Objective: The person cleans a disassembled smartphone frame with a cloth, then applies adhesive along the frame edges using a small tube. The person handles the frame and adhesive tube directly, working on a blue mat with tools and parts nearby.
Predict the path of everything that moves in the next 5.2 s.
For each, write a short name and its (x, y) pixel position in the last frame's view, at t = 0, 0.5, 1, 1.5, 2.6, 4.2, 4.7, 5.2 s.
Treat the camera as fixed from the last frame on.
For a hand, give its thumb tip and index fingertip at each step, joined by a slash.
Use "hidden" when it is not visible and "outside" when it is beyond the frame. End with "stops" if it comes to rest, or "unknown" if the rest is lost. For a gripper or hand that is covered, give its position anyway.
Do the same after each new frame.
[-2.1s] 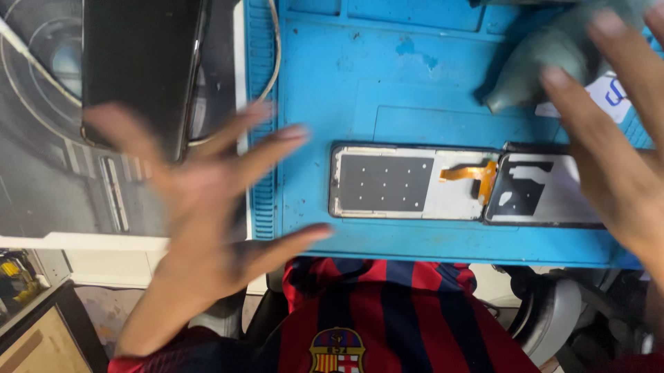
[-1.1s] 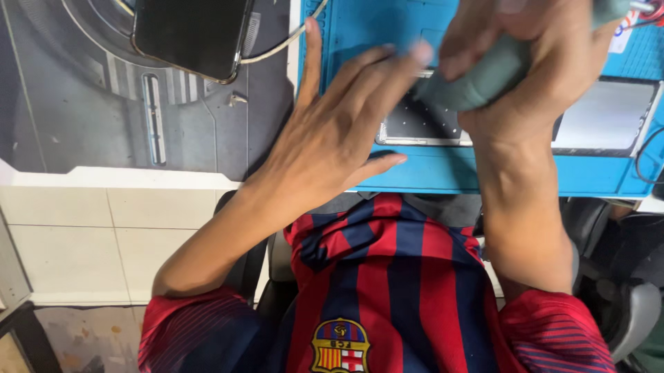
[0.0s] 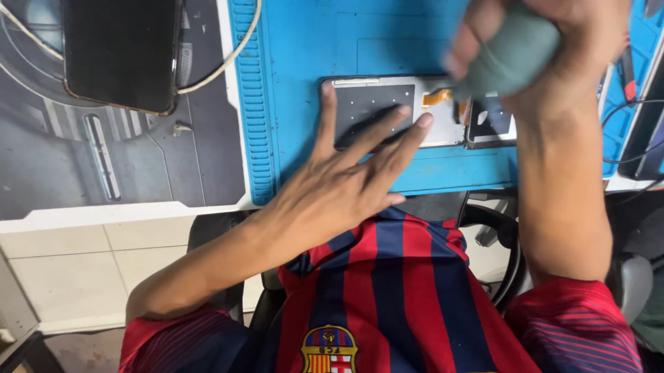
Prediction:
grey-green rubber air blower: (510, 52) (523, 43) (521, 22) (525, 47) (480, 78) outside stops
left hand: (404, 196)/(417, 114) (410, 191)/(437, 108) (442, 178)/(489, 92) (440, 168)/(480, 116) (400, 144)/(407, 132) (464, 190)/(520, 132) unknown
right hand: outside/(518, 40) outside/(538, 43) outside/(517, 31) outside/(526, 22) (469, 69)/(463, 90) unknown

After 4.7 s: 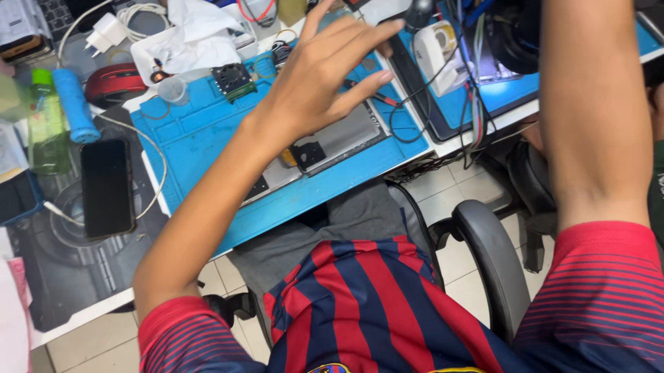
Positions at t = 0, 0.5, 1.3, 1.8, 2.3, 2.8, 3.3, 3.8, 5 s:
white tape roll: hidden hidden (187, 117) (183, 123) (181, 123) (194, 122) (194, 120) (198, 126) (196, 125)
black-handled scissors: hidden hidden hidden hidden hidden (263, 94) (292, 107) (261, 109) (256, 109)
left hand: (386, 75)/(399, 24) (338, 50)/(344, 18) (197, 132)/(183, 99) (188, 139)/(172, 121) (181, 126)/(171, 124) (195, 113)/(187, 114) (209, 138)/(182, 106) (212, 144)/(184, 102) (211, 139)/(179, 94)

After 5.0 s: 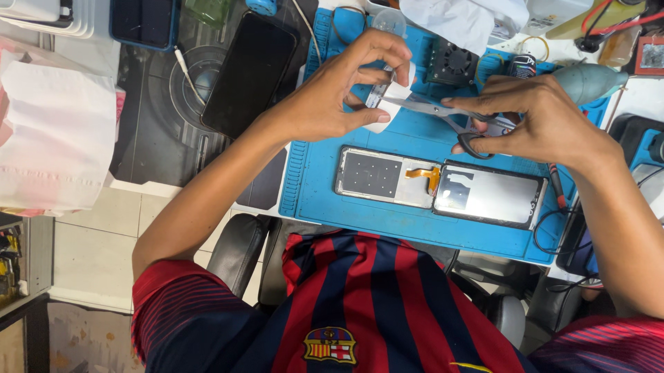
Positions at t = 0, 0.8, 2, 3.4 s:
white tape roll: (388, 98) (382, 110) (381, 111) (380, 105)
black-handled scissors: (446, 113) (451, 125) (448, 125) (471, 109)
left hand: (385, 119)/(405, 56) (392, 114)/(425, 37) (392, 115)/(426, 39) (390, 117)/(409, 73)
right hand: (474, 145)/(448, 104) (462, 161)/(452, 121) (461, 156)/(448, 120) (472, 137)/(470, 95)

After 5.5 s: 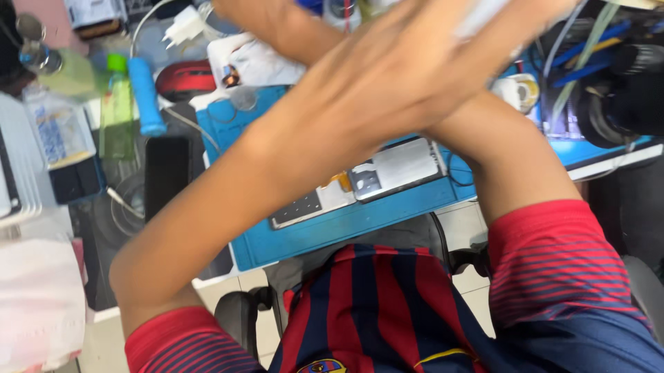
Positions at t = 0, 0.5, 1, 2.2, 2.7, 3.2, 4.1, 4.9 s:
small white piece of tape: hidden hidden hidden (296, 183) (289, 196) (290, 192) stops
right hand: (255, 46)/(257, 30) (360, 147)/(358, 123) (407, 115)/(404, 112) (325, 175)/(321, 170) (320, 194)/(312, 189) (321, 193)/(313, 185) (321, 194)/(314, 186) (324, 184)/(322, 171)

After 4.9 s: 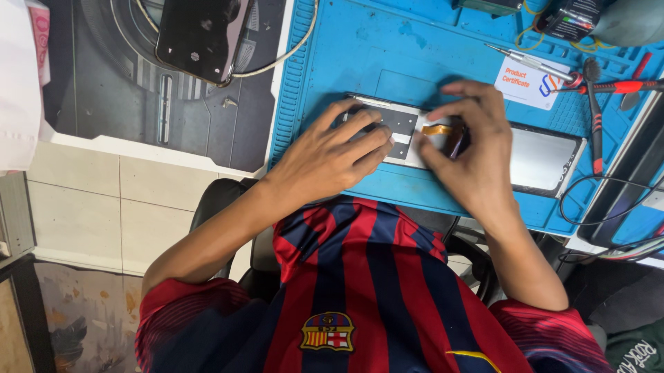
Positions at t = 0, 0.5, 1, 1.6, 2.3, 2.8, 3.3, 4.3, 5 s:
small white piece of tape: (400, 138) (400, 138) (391, 139) (400, 142) (423, 144) (423, 144) (423, 144) (423, 144) hidden
black adhesive tube with white cap: (571, 18) (571, 18) (571, 18) (571, 18) (571, 18) (571, 18) (602, 1) (532, 212) (480, 189)
left hand: (372, 158)/(383, 144) (370, 158)/(381, 143) (383, 159)/(382, 140) (383, 166)/(386, 138) (382, 166)/(381, 137) (377, 169)/(379, 142) (393, 143)/(403, 105) (515, 216)/(543, 175) (472, 189)/(463, 171)
right hand: (425, 139)/(437, 122) (389, 181)/(402, 146) (383, 177)/(400, 142) (386, 175)/(404, 139) (388, 179)/(405, 143) (541, 155)/(563, 163) (597, 4)/outside (552, 165)/(575, 152) (506, 155)/(525, 153)

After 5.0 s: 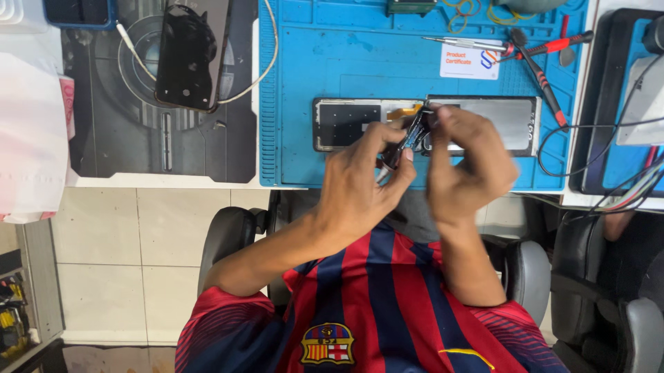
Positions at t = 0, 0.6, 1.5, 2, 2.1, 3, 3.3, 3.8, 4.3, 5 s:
black adhesive tube with white cap: (407, 141) (390, 132) (392, 140) (387, 148) (386, 142) (382, 131) (378, 127) (387, 122) (388, 108) (382, 106)
left hand: (412, 150)/(398, 135) (387, 146)/(375, 95) (394, 126)/(390, 125) (386, 126)/(395, 109) (383, 123)/(395, 110) (384, 112)/(394, 93) (375, 100)/(377, 86) (380, 110)/(384, 89) (382, 109)/(383, 80) (351, 126)/(337, 87)
right hand: (434, 118)/(442, 110) (415, 118)/(420, 102) (402, 135)/(406, 126) (407, 120)/(406, 112) (406, 126)/(407, 114) (403, 116)/(407, 100) (398, 111)/(400, 97) (402, 110)/(405, 99) (405, 114)/(399, 94) (387, 122)/(377, 69)

